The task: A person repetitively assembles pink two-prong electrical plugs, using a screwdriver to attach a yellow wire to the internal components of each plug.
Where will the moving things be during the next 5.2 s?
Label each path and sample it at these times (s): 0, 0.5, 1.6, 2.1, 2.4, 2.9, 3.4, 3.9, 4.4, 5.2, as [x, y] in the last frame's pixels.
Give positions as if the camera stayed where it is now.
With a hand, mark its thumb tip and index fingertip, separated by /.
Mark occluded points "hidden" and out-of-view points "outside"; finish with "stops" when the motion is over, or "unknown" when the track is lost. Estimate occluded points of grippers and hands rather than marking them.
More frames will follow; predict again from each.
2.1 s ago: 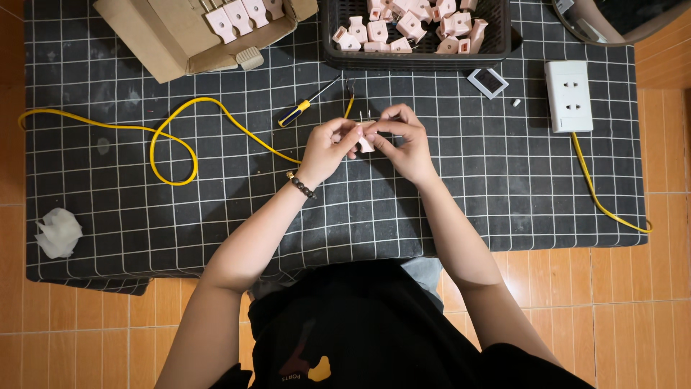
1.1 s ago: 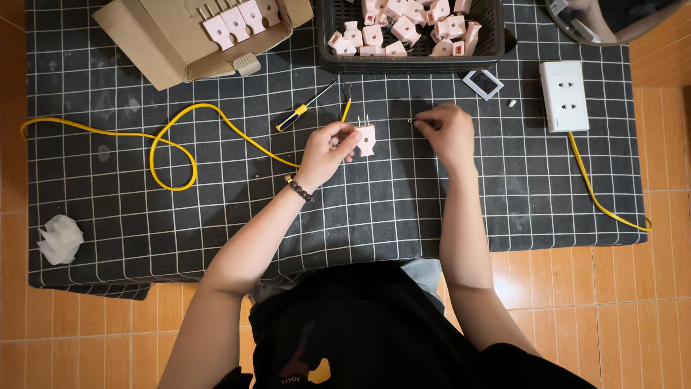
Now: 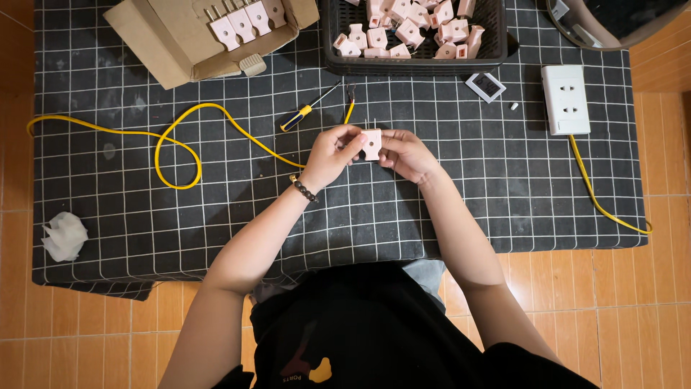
pink two-prong plug: [371, 144] [367, 139] [412, 100] [409, 103] [405, 107] [402, 110] [400, 111] [402, 112] [399, 112] [401, 106]
yellow-handled screwdriver: [307, 109] [307, 109] [322, 105] [353, 129] [354, 133] [355, 134] [354, 135] [357, 130] [354, 133] [353, 127]
left hand: [366, 138]/[366, 136] [361, 134]/[363, 131] [313, 114]/[319, 101] [351, 138]/[351, 126] [352, 138]/[352, 130] [354, 139]/[355, 133] [350, 137]/[346, 131] [355, 137]/[356, 133] [348, 133]/[347, 122] [351, 135]/[349, 123]
right hand: [373, 136]/[368, 139] [375, 131]/[365, 137] [407, 106]/[407, 103] [400, 109]/[402, 106] [397, 114]/[401, 110] [392, 117]/[400, 116] [390, 120]/[402, 117] [392, 120]/[407, 118] [390, 121]/[406, 119] [391, 114]/[399, 113]

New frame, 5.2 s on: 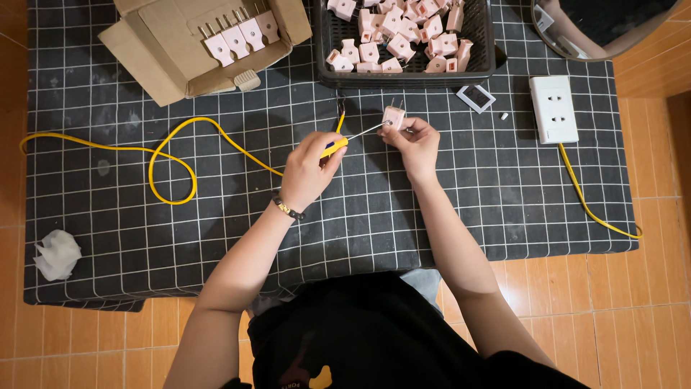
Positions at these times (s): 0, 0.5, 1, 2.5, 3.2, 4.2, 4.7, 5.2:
yellow-handled screwdriver: [345, 140] [347, 143] [347, 146] [351, 155] [347, 157] [351, 147] stops
left hand: [344, 148]/[341, 136] [344, 149]/[345, 142] [348, 151]/[343, 138] [361, 159]/[357, 141] [335, 146]/[334, 131] [345, 151]/[343, 134] [340, 149]/[341, 135] [340, 146]/[337, 126]
right hand: [383, 126]/[391, 125] [386, 126]/[393, 123] [381, 132]/[396, 129] [391, 130]/[405, 129] [387, 133]/[400, 128] stops

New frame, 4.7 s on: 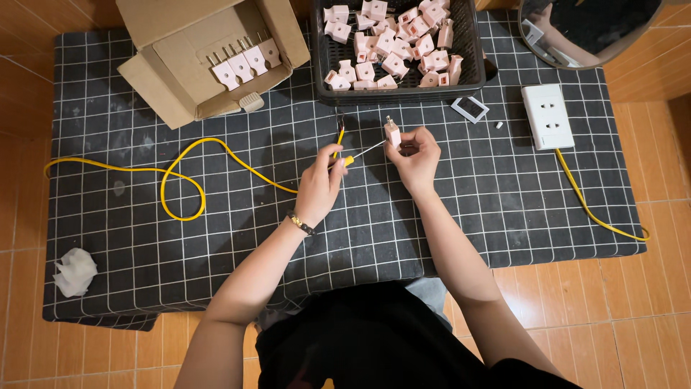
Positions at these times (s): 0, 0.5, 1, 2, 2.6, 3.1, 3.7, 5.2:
pink two-prong plug: [393, 134] [392, 134] [393, 134] [395, 133] [397, 131] [395, 134] [390, 138] [368, 156]
yellow-handled screwdriver: [351, 159] [350, 159] [350, 155] [353, 159] [360, 163] [363, 159] [358, 160] [302, 142]
left hand: [341, 162]/[341, 148] [341, 159]/[337, 141] [346, 160]/[344, 140] [342, 159]/[342, 144] [355, 163]/[353, 148] [357, 172]/[367, 158] [355, 169]/[362, 158] [360, 165]/[360, 154]
right hand: [387, 142]/[401, 138] [386, 142]/[398, 136] [386, 141]/[400, 137] [389, 139]/[401, 136] [392, 137]/[405, 132] [389, 142]/[403, 136] [385, 144]/[397, 138] [365, 162]/[371, 142]

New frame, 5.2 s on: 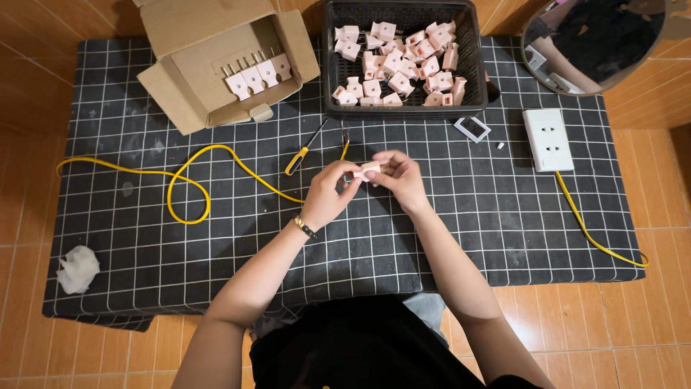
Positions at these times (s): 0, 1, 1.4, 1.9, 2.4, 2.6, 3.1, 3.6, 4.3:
pink two-prong plug: [368, 171] hidden hidden hidden [220, 97] stops
yellow-handled screwdriver: [304, 150] [304, 150] [304, 150] [304, 150] [304, 150] [304, 150] [304, 150] [301, 153] [346, 154]
pink two-prong plug: [344, 96] [344, 96] [344, 96] [344, 96] [344, 96] [351, 94] [380, 156] [381, 154] [399, 152]
left hand: [360, 179]/[361, 168] [222, 100]/[216, 93] [206, 85]/[207, 85] [262, 110]/[248, 99] [344, 79]/[344, 87] [349, 72]/[343, 83] [376, 165]/[371, 161] [300, 167]/[296, 152] [348, 160]/[344, 150]
right hand: [365, 176]/[372, 157] [361, 187]/[358, 174] [359, 191]/[356, 182] [357, 188]/[353, 179] [357, 184]/[352, 179] [360, 179]/[355, 174] [386, 162]/[379, 146] [394, 154]/[384, 141] [402, 152]/[396, 134]

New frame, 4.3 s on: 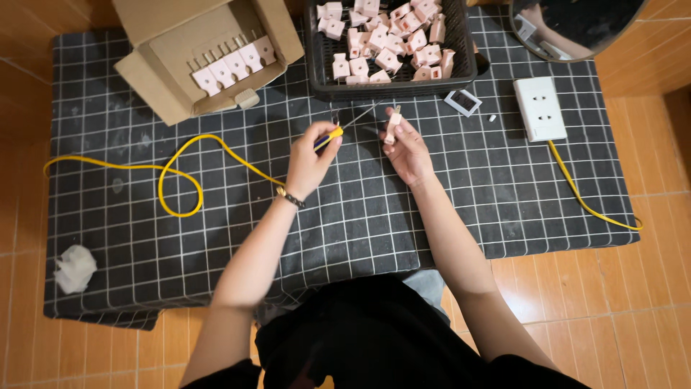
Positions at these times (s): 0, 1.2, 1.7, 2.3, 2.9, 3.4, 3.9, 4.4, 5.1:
yellow-handled screwdriver: [339, 131] [340, 140] [339, 143] [340, 141] [342, 142] [338, 144] [334, 142] stops
left hand: [341, 137]/[337, 126] [330, 144]/[340, 137] [333, 146]/[339, 141] [336, 146]/[341, 138] [336, 149]/[341, 141] [331, 148]/[337, 137] [326, 145]/[330, 136] [318, 137]/[329, 144] [316, 135]/[328, 142]
right hand: [396, 127]/[388, 109] [398, 127]/[388, 115] [384, 135]/[386, 117] [402, 123]/[385, 113] [396, 128]/[384, 113] [388, 135]/[389, 116] [382, 139]/[388, 114] stops

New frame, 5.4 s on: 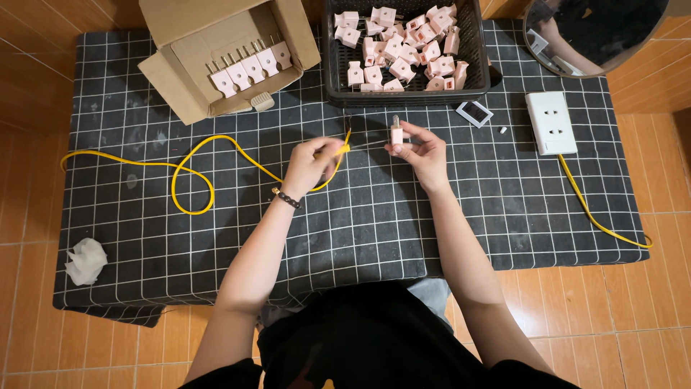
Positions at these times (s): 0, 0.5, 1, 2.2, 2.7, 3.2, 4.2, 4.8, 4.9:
metal plug prong: hidden hidden hidden hidden hidden hidden [406, 120] [398, 128] [397, 131]
right hand: [393, 147]/[401, 121] [391, 149]/[398, 122] [395, 145]/[402, 121] [391, 144]/[402, 122] [411, 134]/[413, 118] [413, 134]/[415, 126] [409, 124]/[406, 123] [399, 130]/[393, 123] [398, 131]/[393, 125]

